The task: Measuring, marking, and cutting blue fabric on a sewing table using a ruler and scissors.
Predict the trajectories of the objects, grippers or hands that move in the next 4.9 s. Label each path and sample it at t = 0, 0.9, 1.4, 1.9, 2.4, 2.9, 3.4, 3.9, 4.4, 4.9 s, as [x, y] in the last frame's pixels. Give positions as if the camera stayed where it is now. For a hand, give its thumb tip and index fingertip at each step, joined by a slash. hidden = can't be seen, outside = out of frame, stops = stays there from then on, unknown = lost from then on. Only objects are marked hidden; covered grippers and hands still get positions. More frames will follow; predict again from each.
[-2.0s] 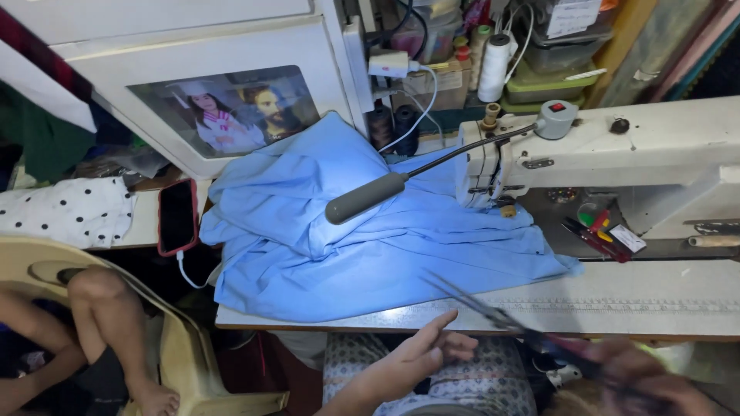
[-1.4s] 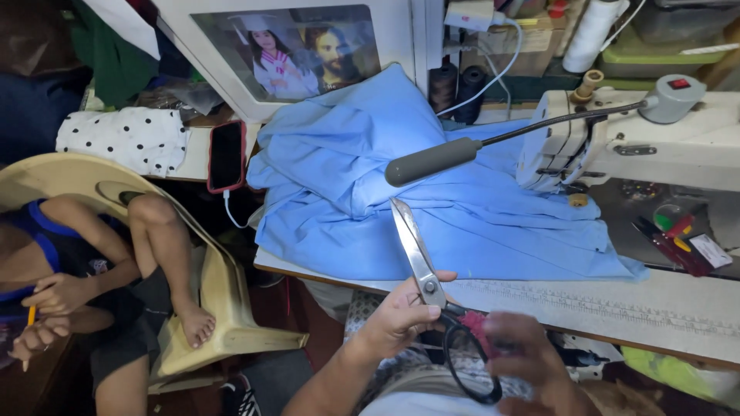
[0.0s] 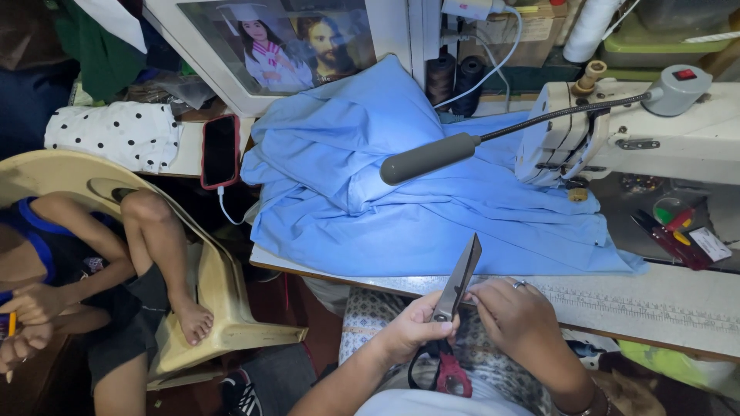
large scissors with red and black handles: [443, 318] [449, 339] [406, 309] [419, 307] [444, 289] [436, 281] [427, 288] [433, 295] [433, 301] [435, 301]
left hand: [452, 327]/[467, 304] [464, 351]/[480, 312] [406, 307]/[426, 296] [405, 282]/[430, 279] [431, 291]/[434, 278] [439, 300]/[430, 300] [436, 303]/[432, 299] [427, 300]/[440, 330] [422, 298]/[444, 333] [427, 294]/[424, 317]
right hand: [478, 300]/[472, 300] [488, 310]/[495, 321] [455, 329]/[472, 347] [453, 356]/[435, 350] [450, 349]/[464, 342] [456, 340]/[463, 333] [459, 344]/[463, 330] [467, 318]/[474, 308] [450, 313]/[443, 305] [450, 312]/[446, 313]

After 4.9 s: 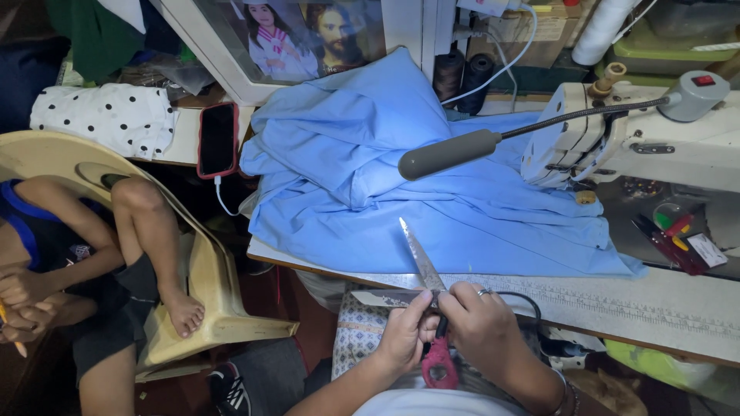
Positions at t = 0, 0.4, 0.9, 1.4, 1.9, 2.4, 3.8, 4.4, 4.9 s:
large scissors with red and black handles: [438, 298] [441, 296] [450, 295] [456, 299] [433, 309] [455, 354] [471, 350] [470, 360] [472, 387]
left hand: [429, 292]/[425, 314] [430, 295]/[450, 302] [440, 299]/[449, 293] [455, 317]/[457, 315] [422, 320]/[429, 323] [451, 348]/[444, 351] [461, 349]/[455, 346] [448, 363]/[451, 365] [460, 390]/[460, 385]
right hand: [454, 310]/[450, 311] [456, 306]/[453, 298] [468, 296]/[469, 311] [470, 306]/[475, 314] [442, 317]/[450, 329] [463, 346]/[454, 347] [479, 345]/[468, 337] [480, 358]/[467, 350] [481, 390]/[470, 386]

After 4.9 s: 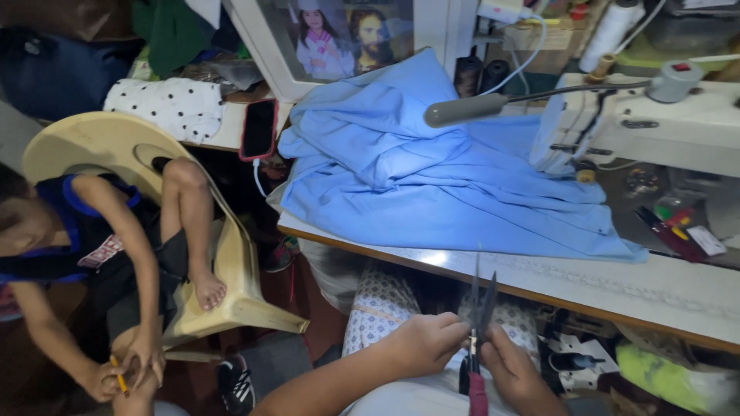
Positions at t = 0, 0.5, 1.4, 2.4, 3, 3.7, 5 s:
large scissors with red and black handles: [474, 342] [478, 333] [426, 253] [464, 264] [603, 283] [649, 228] [641, 222]
left hand: [462, 340]/[462, 337] [470, 333]/[468, 318] [431, 250]/[415, 228] [470, 255]/[466, 243] [462, 222]/[464, 202] [450, 241]/[454, 213] [461, 237]/[459, 208]
right hand: [482, 346]/[473, 347] [489, 359]/[476, 338] [450, 317]/[441, 290] [457, 323]/[458, 313] [595, 351]/[608, 339] [641, 278]/[658, 273] [574, 197]/[613, 170]

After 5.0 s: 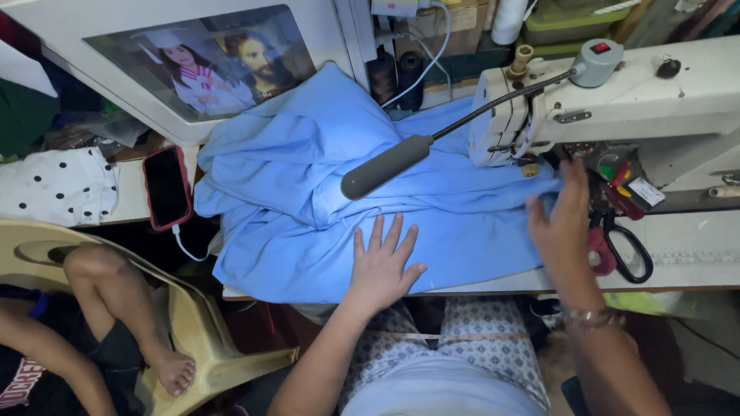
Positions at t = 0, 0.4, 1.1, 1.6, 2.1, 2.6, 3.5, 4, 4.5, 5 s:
large scissors with red and black handles: [601, 211] [601, 211] [600, 212] [605, 239] [641, 273] [636, 288] [541, 381] [529, 385] [524, 376] [516, 367]
left hand: [425, 266]/[415, 231] [432, 263]/[421, 230] [438, 262]/[434, 232] [434, 259]/[430, 231] [435, 259]/[432, 230] [455, 264]/[450, 232] [452, 270]/[451, 248] [451, 286]/[458, 276] [457, 284]/[464, 279] [465, 284]/[467, 285]
right hand: [528, 199]/[560, 165] [490, 241]/[501, 209] [602, 255]/[613, 232] [604, 300]/[620, 302] [631, 343]/[658, 342] [655, 372]/[680, 360] outside outside outside outside/[539, 408]

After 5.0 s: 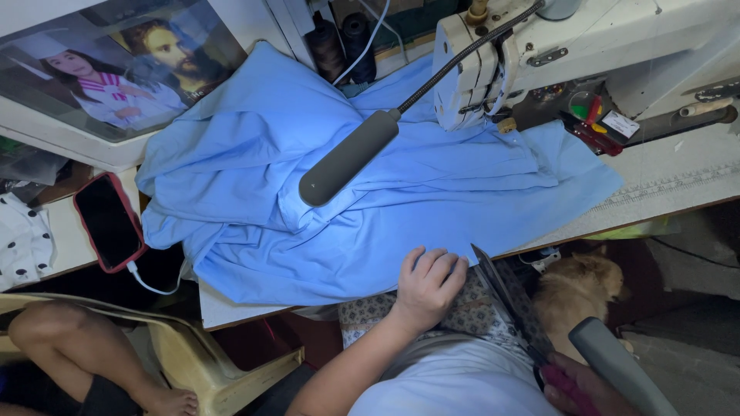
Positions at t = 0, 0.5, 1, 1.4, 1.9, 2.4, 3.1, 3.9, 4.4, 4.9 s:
large scissors with red and black handles: [524, 327] [513, 320] [510, 316] [508, 318] [509, 321] [510, 324] [512, 321] [560, 335] [589, 336] [623, 298]
left hand: [462, 262]/[464, 263] [465, 263]/[466, 266] [467, 264]/[467, 269] [468, 265]/[467, 270] [468, 267]/[467, 271] [469, 268]/[469, 270] [470, 265]/[470, 271] [462, 280]/[470, 284] [454, 289]/[465, 290] [456, 295]/[453, 295]
right hand: [551, 396]/[552, 360] [535, 379]/[538, 350] [539, 362]/[535, 344] [530, 383]/[533, 346] [529, 390]/[533, 349] [531, 382]/[531, 346] [526, 387]/[534, 366] [569, 356]/[568, 341] [661, 343]/[676, 353] [625, 363]/[638, 353]

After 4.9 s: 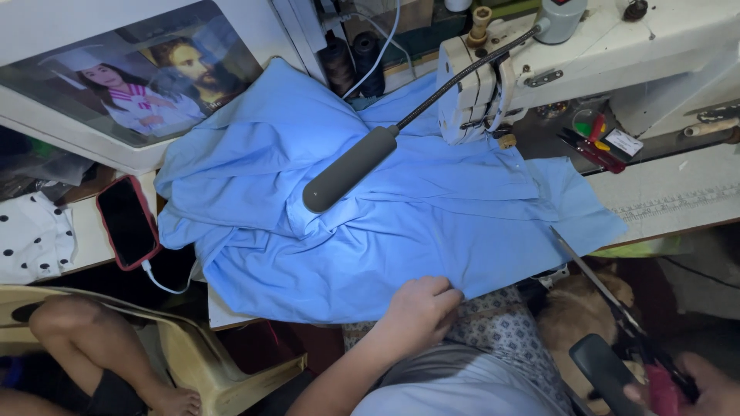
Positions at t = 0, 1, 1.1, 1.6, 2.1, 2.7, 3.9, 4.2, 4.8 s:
large scissors with red and black handles: [622, 315] [574, 226] [574, 255] [597, 259] [538, 352] [530, 362] [498, 339] stops
left hand: [452, 305]/[449, 304] [434, 256]/[424, 220] [447, 262]/[435, 223] [443, 277]/[433, 245] [435, 275]/[444, 278] [438, 272]/[447, 277] [450, 279]/[452, 287] stops
right hand: [622, 381]/[636, 372] [572, 280]/[611, 293] [585, 307]/[617, 297] [608, 322]/[634, 330] outside [561, 390]/[556, 393] [506, 406]/[526, 409] [505, 403]/[512, 393] [504, 399]/[514, 397]

